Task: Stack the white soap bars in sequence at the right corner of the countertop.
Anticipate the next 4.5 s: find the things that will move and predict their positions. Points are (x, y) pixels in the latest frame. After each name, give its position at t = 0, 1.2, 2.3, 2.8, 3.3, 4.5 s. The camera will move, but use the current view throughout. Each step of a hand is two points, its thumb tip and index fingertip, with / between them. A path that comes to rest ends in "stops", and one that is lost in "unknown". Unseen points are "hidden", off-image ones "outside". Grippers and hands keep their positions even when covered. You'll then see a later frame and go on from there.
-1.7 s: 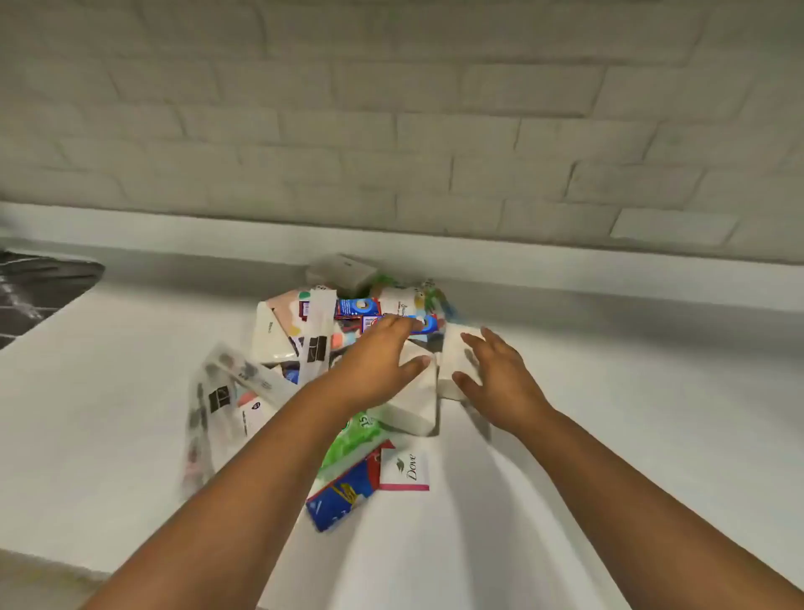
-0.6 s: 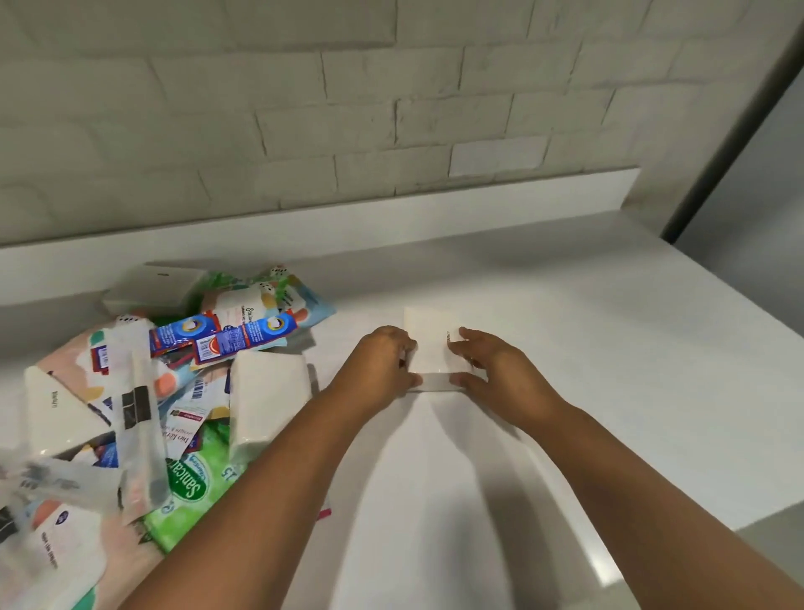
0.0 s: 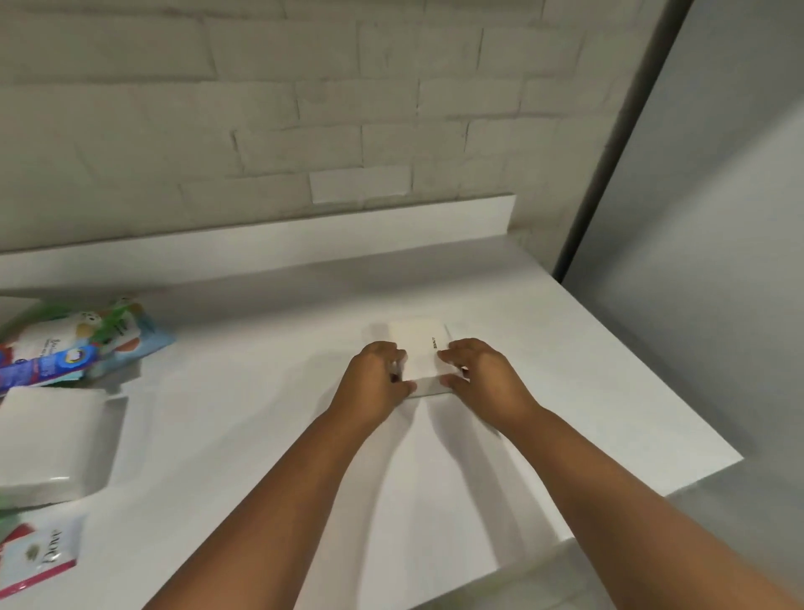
white wrapped soap bar: (421, 352) (498, 262) (477, 244) (480, 241) (482, 252) (482, 252)
left hand: (414, 385)/(404, 356) (509, 279)/(496, 267) (481, 255)/(468, 237) (483, 257)/(456, 230) (378, 260)/(360, 248) (2, 427)/outside
right hand: (447, 381)/(441, 357) (528, 275)/(519, 260) (503, 251)/(496, 241) (499, 245)/(498, 223) (394, 264)/(391, 248) (71, 444)/(79, 464)

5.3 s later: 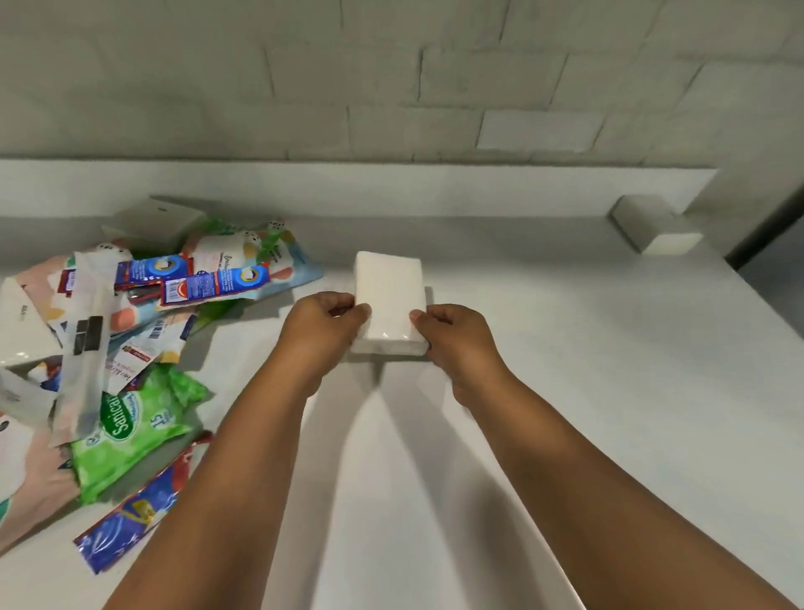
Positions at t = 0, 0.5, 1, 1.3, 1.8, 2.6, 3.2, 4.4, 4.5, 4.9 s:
white wrapped soap bar: (389, 302) (557, 268) (666, 208) (665, 204) (652, 211) (638, 209) (672, 206) stops
left hand: (371, 305)/(365, 301) (548, 270)/(541, 269) (683, 237)/(664, 212) (688, 226)/(666, 212) (682, 222)/(669, 207) (657, 185)/(624, 193) (422, 206)/(403, 211) (207, 237)/(189, 247) (207, 237)/(191, 246) (210, 214)/(192, 209)
right hand: (413, 312)/(410, 324) (595, 270)/(590, 273) (718, 205)/(713, 215) (721, 196)/(721, 199) (713, 196)/(713, 198) (691, 155)/(678, 167) (445, 218)/(443, 222) (286, 246)/(293, 252) (295, 251)/(308, 246) (312, 258)/(314, 266)

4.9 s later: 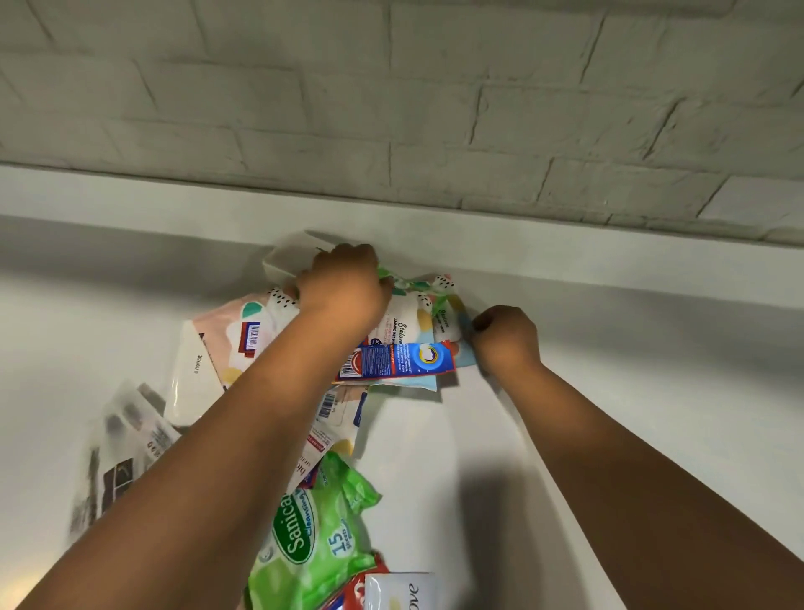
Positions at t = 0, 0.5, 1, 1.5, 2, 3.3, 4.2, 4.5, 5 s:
pastel patterned wet wipes pack: (446, 317) (462, 320) (509, 339) (616, 367) (745, 384) outside outside stops
pastel patterned wet wipes pack: (400, 326) (400, 326) (400, 326) (400, 326) (400, 326) (400, 326) (400, 326) (400, 326) (465, 364)
left hand: (388, 276)/(366, 265) (474, 364)/(480, 351) (524, 377)/(513, 364) (636, 414)/(634, 395) (775, 428)/(772, 407) outside (678, 308)/(651, 293) (493, 317)/(473, 298) (437, 348)/(428, 324)
right hand: (476, 329)/(473, 336) (511, 352)/(504, 355) (559, 361)/(562, 363) (683, 401)/(683, 393) outside outside (678, 331)/(667, 319) (532, 333)/(535, 321) (469, 365)/(490, 378)

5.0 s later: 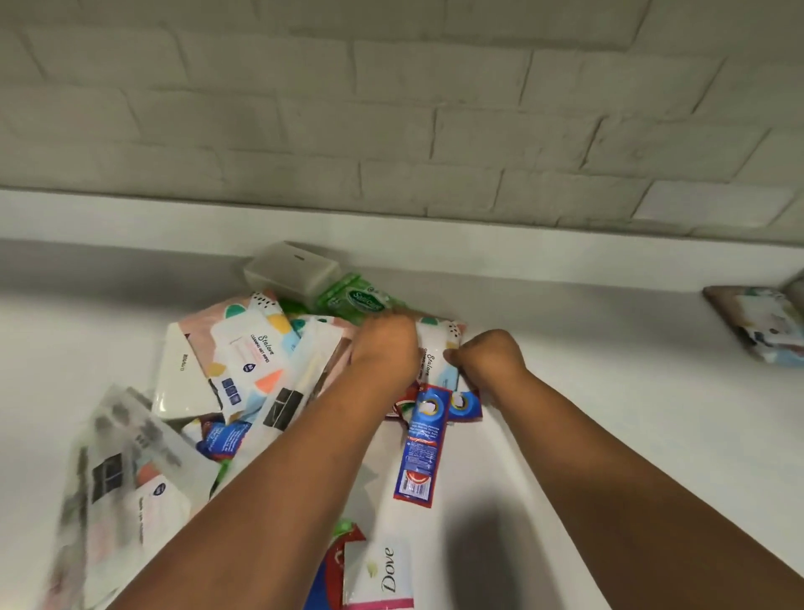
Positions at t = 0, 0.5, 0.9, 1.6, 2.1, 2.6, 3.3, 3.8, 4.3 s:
pastel patterned wet wipes pack: (433, 352) (454, 331) (502, 309) (714, 350) (782, 337) (747, 324) (744, 318) (776, 326) (776, 326)
left hand: (410, 340)/(401, 320) (431, 328)/(409, 322) (470, 308)/(468, 297) (703, 346)/(695, 332) (792, 354)/(778, 326) (779, 334)/(770, 320) (793, 364)/(799, 346) (754, 337)/(716, 322) (527, 290)/(506, 281)
right hand: (439, 355)/(458, 365) (480, 339)/(484, 344) (540, 314)/(545, 314) (767, 383)/(786, 353) outside outside (772, 323)/(765, 294) (731, 322)/(731, 295) (557, 320)/(555, 288)

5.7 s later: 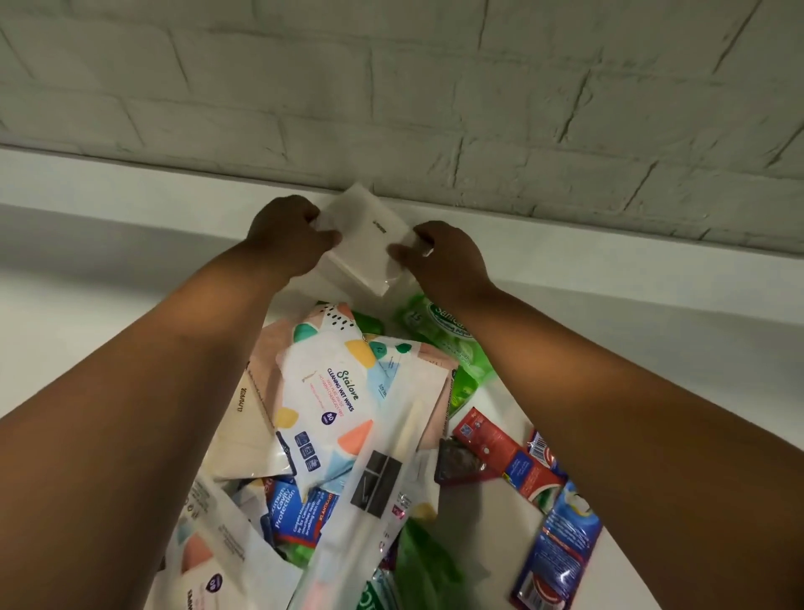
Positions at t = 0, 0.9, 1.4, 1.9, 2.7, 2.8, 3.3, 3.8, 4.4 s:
white wrapped soap bar: (366, 238) (685, 328) outside outside outside outside outside outside outside
left hand: (344, 230)/(320, 221) (731, 382)/(665, 328) outside outside outside outside outside outside outside
right hand: (392, 244)/(404, 244) (777, 392)/(784, 392) outside outside outside outside outside outside outside

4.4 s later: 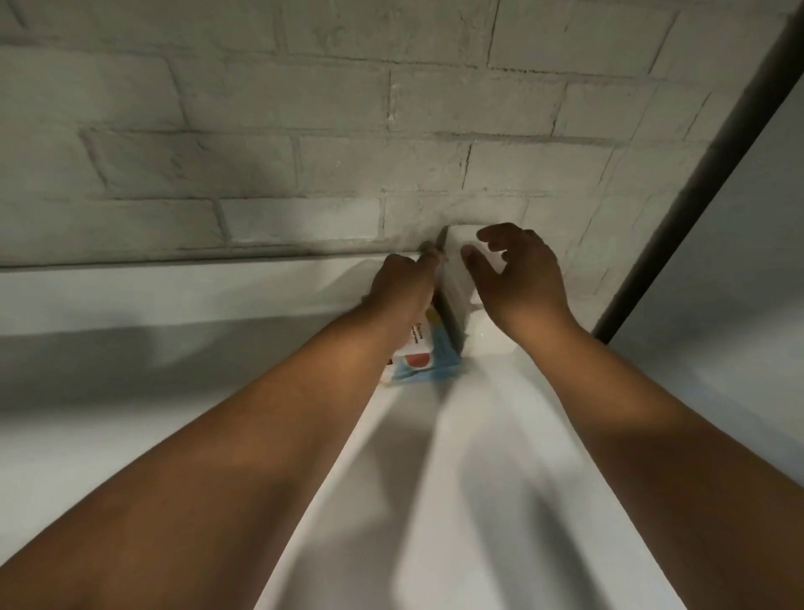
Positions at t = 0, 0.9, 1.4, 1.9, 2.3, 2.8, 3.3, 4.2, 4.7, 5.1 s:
white wrapped soap bar: (467, 262) hidden hidden hidden hidden (516, 259) stops
pastel patterned wet wipes pack: outside outside outside outside outside outside (206, 375) (388, 324) (379, 322) (381, 330)
left hand: (428, 240)/(418, 261) outside outside outside outside outside (186, 432)/(195, 374) (374, 337)/(382, 339) (365, 368)/(369, 379) (253, 340)/(257, 349)
right hand: (467, 245)/(479, 233) outside outside outside outside outside (251, 409)/(283, 383) (416, 348)/(440, 330) (391, 345)/(403, 346) (278, 344)/(305, 332)

